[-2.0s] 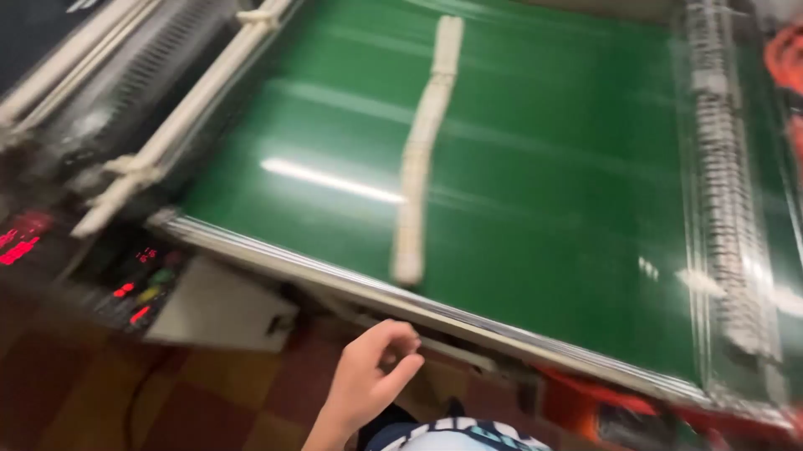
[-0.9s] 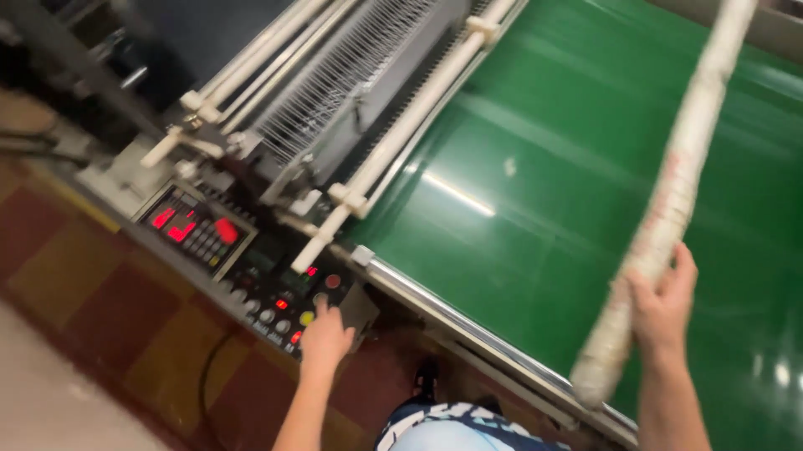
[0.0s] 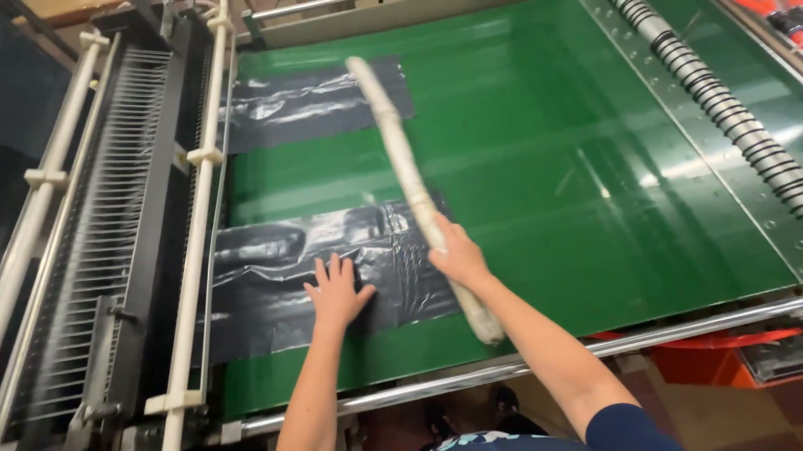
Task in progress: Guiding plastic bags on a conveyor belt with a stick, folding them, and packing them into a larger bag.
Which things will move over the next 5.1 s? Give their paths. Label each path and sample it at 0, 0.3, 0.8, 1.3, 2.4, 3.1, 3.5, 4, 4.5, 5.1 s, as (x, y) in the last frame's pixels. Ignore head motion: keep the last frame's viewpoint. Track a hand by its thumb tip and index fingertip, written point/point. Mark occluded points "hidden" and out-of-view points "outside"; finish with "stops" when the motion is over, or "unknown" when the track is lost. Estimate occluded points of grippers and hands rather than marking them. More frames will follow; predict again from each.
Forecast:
long white wrapped stick: (413, 185) (448, 182) (311, 179) (263, 201) (244, 201) (372, 193) (241, 198) (375, 194) (305, 195) (365, 194)
left hand: (371, 289)/(349, 263) (400, 299)/(383, 268) (297, 255)/(274, 239) (278, 257)/(261, 240) (267, 258)/(254, 240) (337, 269)/(328, 247) (263, 258)/(248, 241) (333, 274)/(323, 253) (284, 259)/(266, 239) (328, 269)/(316, 249)
right hand: (431, 254)/(435, 214) (451, 249)/(461, 209) (362, 279)/(360, 226) (319, 287)/(316, 238) (311, 298)/(302, 253) (383, 258)/(389, 219) (310, 302)/(303, 252) (391, 259)/(397, 225) (348, 286)/(347, 241) (387, 262)/(389, 225)

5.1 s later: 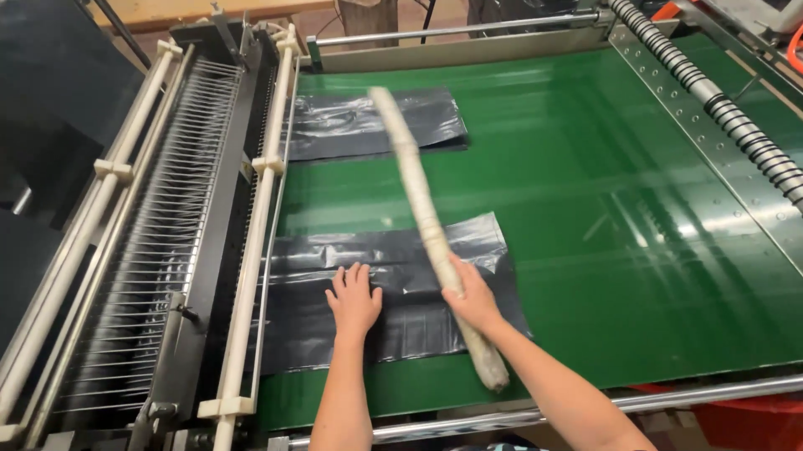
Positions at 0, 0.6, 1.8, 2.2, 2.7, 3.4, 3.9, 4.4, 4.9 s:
long white wrapped stick: (427, 220) (370, 208) (377, 211) (356, 222) (446, 219) (362, 217) (444, 222) (324, 216) (460, 220)
left hand: (378, 291)/(367, 270) (340, 269)/(327, 250) (347, 275)/(333, 252) (352, 281)/(340, 259) (376, 292)/(367, 270) (354, 281)/(341, 258) (375, 293)/(365, 270) (345, 272)/(312, 251) (387, 301)/(367, 278)
right hand: (443, 290)/(448, 253) (414, 315)/(415, 267) (414, 309)/(416, 263) (405, 316)/(404, 272) (454, 285)/(463, 248) (411, 310)/(409, 267) (452, 286)/(460, 249) (398, 332)/(394, 284) (467, 286)/(475, 252)

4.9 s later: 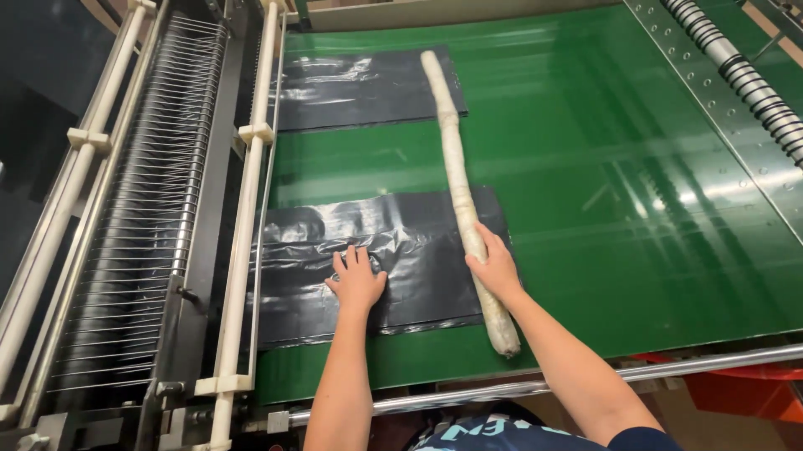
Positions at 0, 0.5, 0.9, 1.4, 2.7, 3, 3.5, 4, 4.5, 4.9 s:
long white wrapped stick: (459, 190) (353, 197) (365, 193) (450, 192) (426, 192) (338, 190) (456, 193) (371, 184) (413, 190) (451, 192)
left hand: (383, 274)/(363, 251) (345, 246)/(320, 224) (360, 255)/(338, 231) (378, 269)/(357, 246) (369, 256)/(349, 232) (351, 245)/(333, 226) (384, 276)/(365, 256) (363, 248)/(343, 225) (372, 259)/(352, 235) (388, 272)/(370, 248)
right hand: (465, 259)/(474, 224) (401, 295)/(401, 247) (412, 286)/(410, 242) (460, 258)/(467, 221) (441, 267)/(447, 226) (406, 302)/(403, 254) (461, 261)/(470, 225) (414, 289)/(414, 243) (439, 272)/(441, 233) (459, 263)/(467, 225)

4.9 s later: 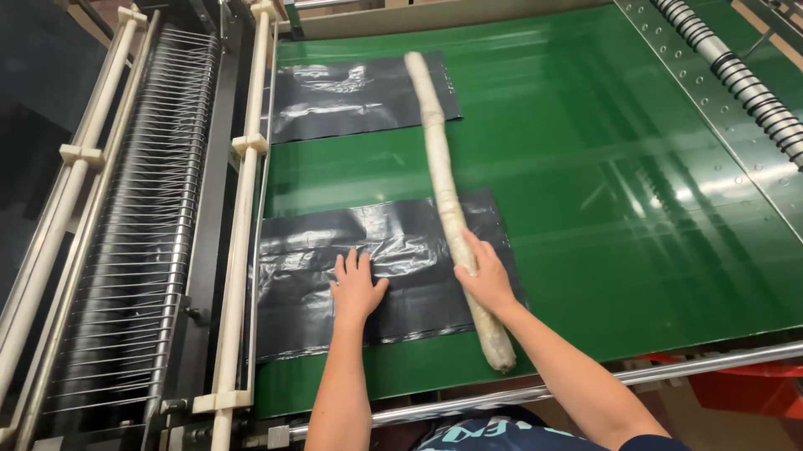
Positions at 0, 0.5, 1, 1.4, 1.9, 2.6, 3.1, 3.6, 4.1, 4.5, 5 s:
long white wrapped stick: (445, 198) (328, 199) (455, 196) (400, 193) (367, 197) (395, 187) (390, 195) (441, 191) (339, 202) (455, 197) (345, 198)
left hand: (385, 280)/(366, 257) (355, 257)/(335, 234) (383, 282)/(364, 261) (364, 261)/(345, 241) (363, 263)/(349, 247) (359, 258)/(338, 237) (370, 267)/(348, 245) (373, 270)/(352, 247) (354, 257)/(329, 235) (377, 280)/(359, 259) (351, 256)/(325, 234)
right hand: (456, 270)/(463, 231) (402, 312)/(396, 266) (463, 265)/(470, 228) (429, 287)/(431, 240) (419, 291)/(416, 247) (425, 283)/(428, 236) (432, 281)/(431, 240) (454, 267)/(460, 228) (405, 308)/(401, 261) (463, 268)/(470, 233) (404, 307)/(401, 260)

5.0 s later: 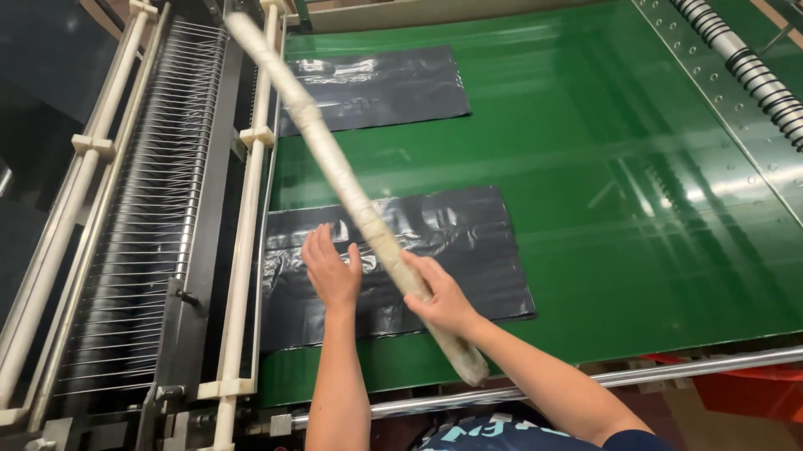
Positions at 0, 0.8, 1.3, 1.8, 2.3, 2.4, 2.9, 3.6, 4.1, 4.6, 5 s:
long white wrapped stick: (349, 192) (454, 194) (318, 202) (449, 193) (383, 194) (352, 195) (435, 196) (352, 187) (430, 198) (419, 192) (337, 201)
left hand: (354, 250)/(328, 227) (380, 273)/(361, 252) (353, 247)/(323, 226) (377, 272)/(354, 250) (357, 251)/(333, 230) (352, 248)/(327, 228) (385, 270)/(365, 246) (354, 247)/(330, 224) (376, 259)/(364, 241) (377, 259)/(358, 235) (358, 250)/(338, 225)
right hand: (405, 301)/(403, 254) (457, 264)/(466, 227) (395, 314)/(390, 268) (460, 264)/(467, 228) (418, 287)/(419, 241) (406, 298)/(404, 252) (452, 269)/(458, 231) (411, 299)/(408, 254) (450, 271)/(455, 235) (441, 276)/(446, 233) (408, 308)/(404, 262)

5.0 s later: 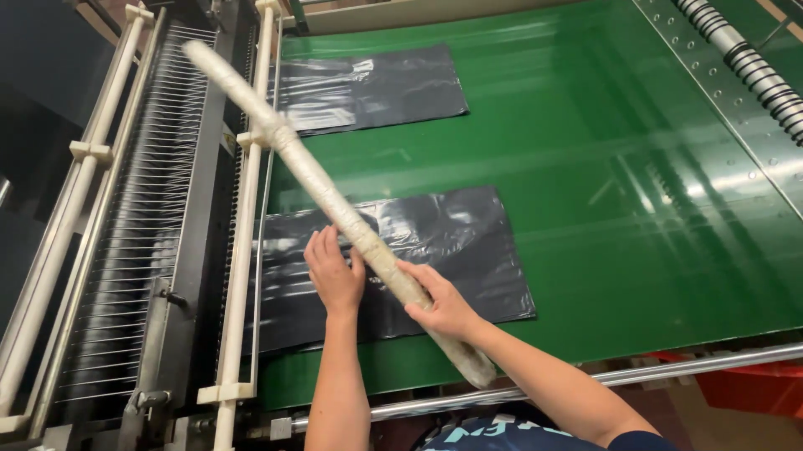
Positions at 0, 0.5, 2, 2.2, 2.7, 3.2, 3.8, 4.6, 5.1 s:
long white wrapped stick: (334, 204) (457, 192) (404, 195) (351, 197) (444, 196) (399, 195) (417, 193) (340, 206) (451, 194)
left hand: (356, 253)/(335, 228) (378, 272)/(371, 252) (362, 251)/(344, 229) (357, 247)/(336, 225) (379, 268)/(359, 241) (366, 251)/(348, 227) (372, 261)/(360, 242) (351, 247)/(333, 227) (381, 268)/(366, 252)
right hand: (406, 310)/(401, 264) (461, 261)/(470, 225) (428, 280)/(432, 236) (403, 298)/(401, 251) (455, 264)/(462, 227) (428, 282)/(431, 237) (440, 270)/(444, 231) (406, 305)/(402, 258) (457, 262)/(466, 226)

